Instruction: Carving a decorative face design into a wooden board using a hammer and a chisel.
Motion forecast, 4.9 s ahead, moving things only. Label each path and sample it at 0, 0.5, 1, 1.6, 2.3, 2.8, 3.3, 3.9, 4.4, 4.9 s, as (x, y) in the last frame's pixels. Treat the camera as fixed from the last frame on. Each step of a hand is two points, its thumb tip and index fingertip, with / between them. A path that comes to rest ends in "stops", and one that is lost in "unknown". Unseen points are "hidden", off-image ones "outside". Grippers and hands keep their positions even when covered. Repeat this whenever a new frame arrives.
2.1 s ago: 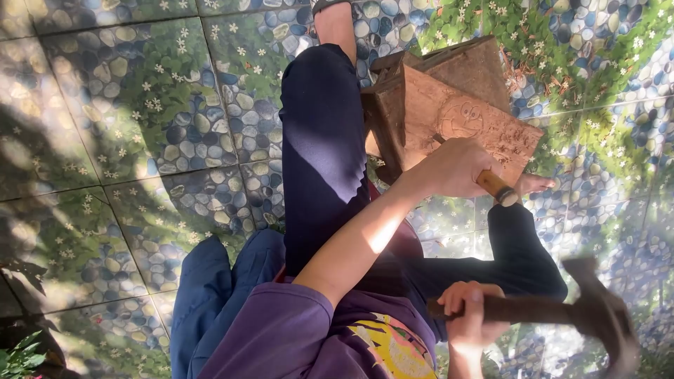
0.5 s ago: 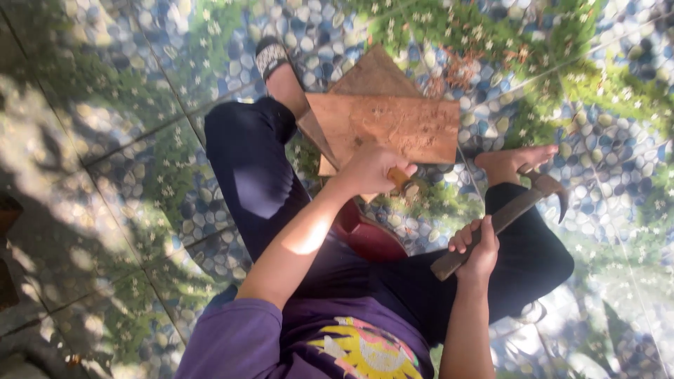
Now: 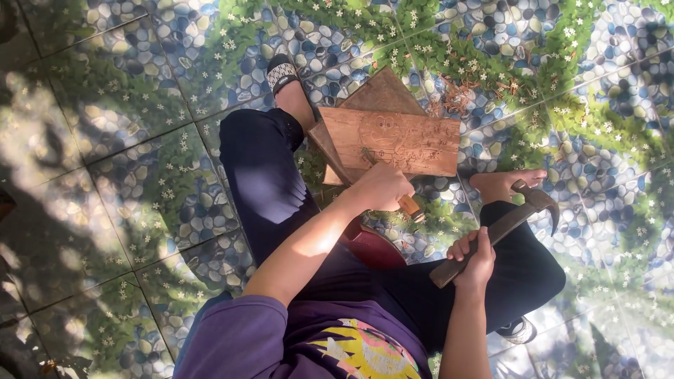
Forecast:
claw hammer: (503, 226) (502, 228) (504, 227) (499, 226) (460, 200) (365, 116) (385, 114) (343, 92) (373, 100) (436, 119)
chisel with orange wooden handle: (398, 194) (392, 177) (401, 189) (321, 140) (341, 116) (337, 120) (338, 122) (343, 127) (350, 128) (352, 124)
left hand: (393, 193)/(399, 201) (408, 178)/(395, 188) (419, 190)/(402, 193) (325, 114)/(331, 145) (359, 107)/(351, 129) (348, 114)/(349, 129) (348, 104)/(346, 132) (353, 123)/(350, 138) (359, 114)/(361, 131) (364, 108)/(357, 131)
right hand: (484, 228)/(470, 239) (487, 228)/(472, 238) (489, 229)/(475, 238) (483, 226)/(470, 239) (432, 225)/(435, 254) (376, 162)/(420, 183) (367, 127)/(392, 129) (375, 136)/(405, 148) (393, 153)/(442, 168) (430, 148)/(464, 139)

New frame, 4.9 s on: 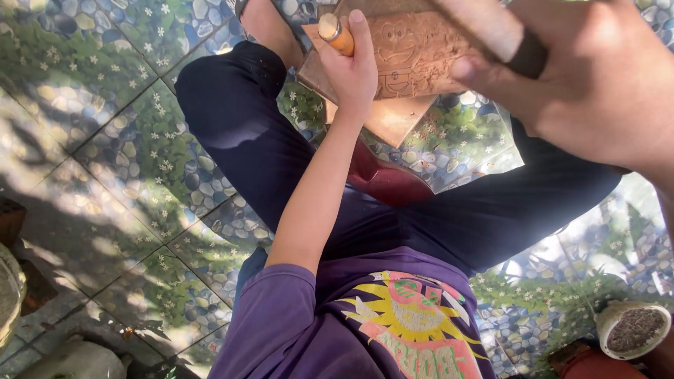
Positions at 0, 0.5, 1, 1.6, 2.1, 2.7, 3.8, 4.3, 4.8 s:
claw hammer: (472, 15) (618, 33) (494, 16) (554, 113) (528, 87) (559, 93) (569, 140) (524, 163) (535, 161)
chisel with orange wooden handle: (344, 45) (355, 6) (419, 2) (411, 95) (322, 64) (426, 96) (355, 46) (334, 53) (357, 58)
carved wooden board: (403, 55) (424, 42) (398, 43) (399, 45) (401, 55) (394, 42) (399, 51) (401, 56) (401, 59)
left hand: (357, 17)/(353, 52) outside outside/(429, 7) (431, 86)/(429, 91) (331, 62)/(321, 21) (450, 82)/(428, 101) (397, 34)/(358, 58) (367, 35)/(348, 70) (390, 33)/(359, 69)
right hand: (465, 64)/(519, 40) (593, 45)/(574, 79) (457, 49)/(453, 80) (518, 127)/(501, 143) (488, 99)/(479, 126) (519, 104)/(501, 137) (525, 157)/(509, 177) (496, 171)/(483, 187) (503, 166)/(490, 182)

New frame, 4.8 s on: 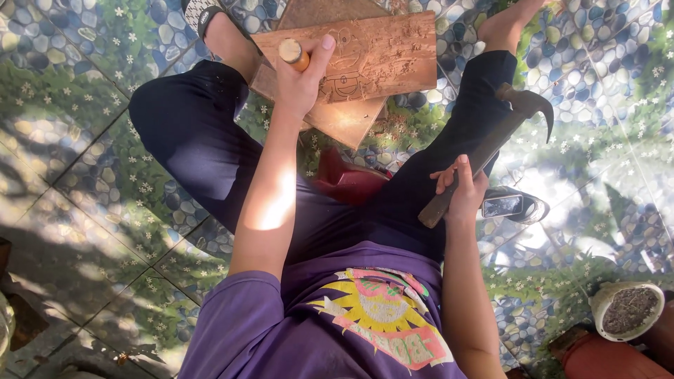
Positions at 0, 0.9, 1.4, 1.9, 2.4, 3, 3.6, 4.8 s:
claw hammer: (490, 147) (483, 146) (478, 144) (426, 108) (419, 104) (397, 106) (411, 108) (467, 157)
chisel with orange wooden handle: (304, 65) (300, 55) (333, 61) (342, 60) (339, 57) (328, 53) (341, 60) (380, 67)
left hand: (331, 39)/(309, 75) (332, 34)/(318, 70) (371, 49)/(356, 72) (381, 54)/(353, 77) (378, 52)/(352, 72) (366, 49)/(340, 70) (378, 52)/(351, 73) (392, 59)/(388, 69)
right hand: (461, 156)/(452, 172) (461, 152)/(449, 168) (454, 154)/(444, 170) (381, 162)/(393, 193) (387, 161)/(399, 184) (377, 160)/(391, 176) (379, 170)/(389, 197) (411, 191)/(412, 207)

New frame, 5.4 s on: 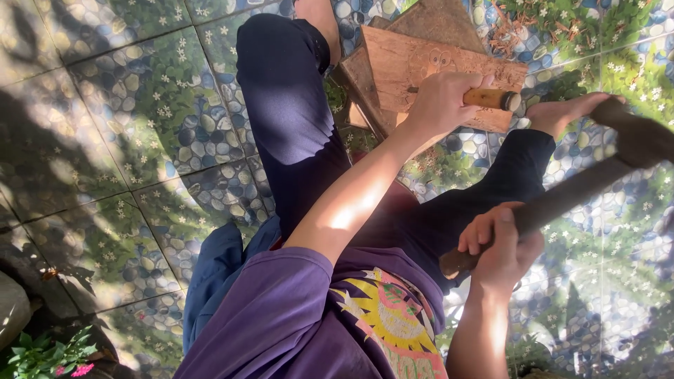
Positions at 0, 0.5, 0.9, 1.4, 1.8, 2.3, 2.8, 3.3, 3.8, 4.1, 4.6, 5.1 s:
claw hammer: (566, 196) (518, 174) (527, 181) (554, 183) (532, 176) (554, 193) (547, 188) (574, 210) (524, 177) stops
right hand: (503, 208)/(493, 226) (475, 198)/(462, 231) (469, 195)/(465, 221) (492, 205)/(489, 231) (478, 199)/(479, 228) (487, 201)/(490, 225) (489, 195)/(472, 219) (506, 199)/(486, 222) (472, 195)/(455, 222) (466, 197)/(455, 213) (466, 196)/(463, 217) (472, 198)/(472, 222)

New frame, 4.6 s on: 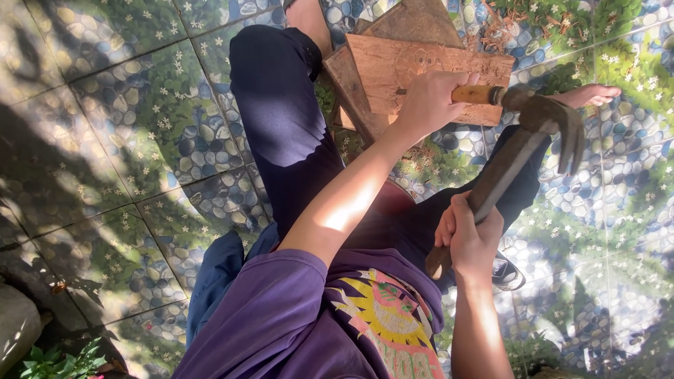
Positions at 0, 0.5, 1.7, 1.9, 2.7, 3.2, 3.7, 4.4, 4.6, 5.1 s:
claw hammer: (505, 171) (509, 170) (542, 189) (511, 174) (501, 171) (501, 168) (498, 173) (495, 177) (495, 175) (547, 166)
left hand: (476, 84)/(453, 101) (473, 84)/(450, 103) (474, 79)/(452, 99) (464, 90)/(445, 102) (466, 97)/(448, 105) (464, 95)/(449, 104) (473, 87)/(450, 105) (492, 109)/(462, 111) (494, 117)/(465, 113) (490, 97)/(463, 113)
right hand: (457, 195)/(455, 216) (462, 196)/(464, 220) (476, 196)/(469, 224) (461, 198)/(446, 224) (453, 194)/(441, 223) (457, 188)/(455, 213) (454, 193)/(451, 214) (452, 193)/(449, 215) (453, 192)/(448, 213) (496, 174)/(482, 191)

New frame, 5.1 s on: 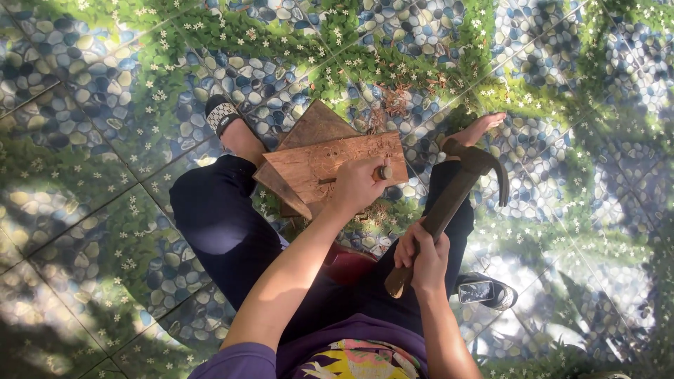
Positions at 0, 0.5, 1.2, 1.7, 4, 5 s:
claw hammer: (447, 206) (474, 249) (469, 249) (467, 249) (420, 183) (424, 171)
chisel with orange wooden handle: (364, 176) (368, 185) (274, 158) (263, 173) (313, 157) (295, 165)
left hand: (389, 165)/(374, 182) (398, 180)/(377, 191) (271, 136)/(275, 162) (261, 150)/(263, 178) (334, 151)/(328, 152) (303, 158)/(298, 154)
right hand: (414, 224)/(408, 241) (446, 254)/(441, 267) (444, 257)/(444, 263) (451, 250)/(451, 257) (395, 212)/(416, 241) (406, 201)/(422, 223)

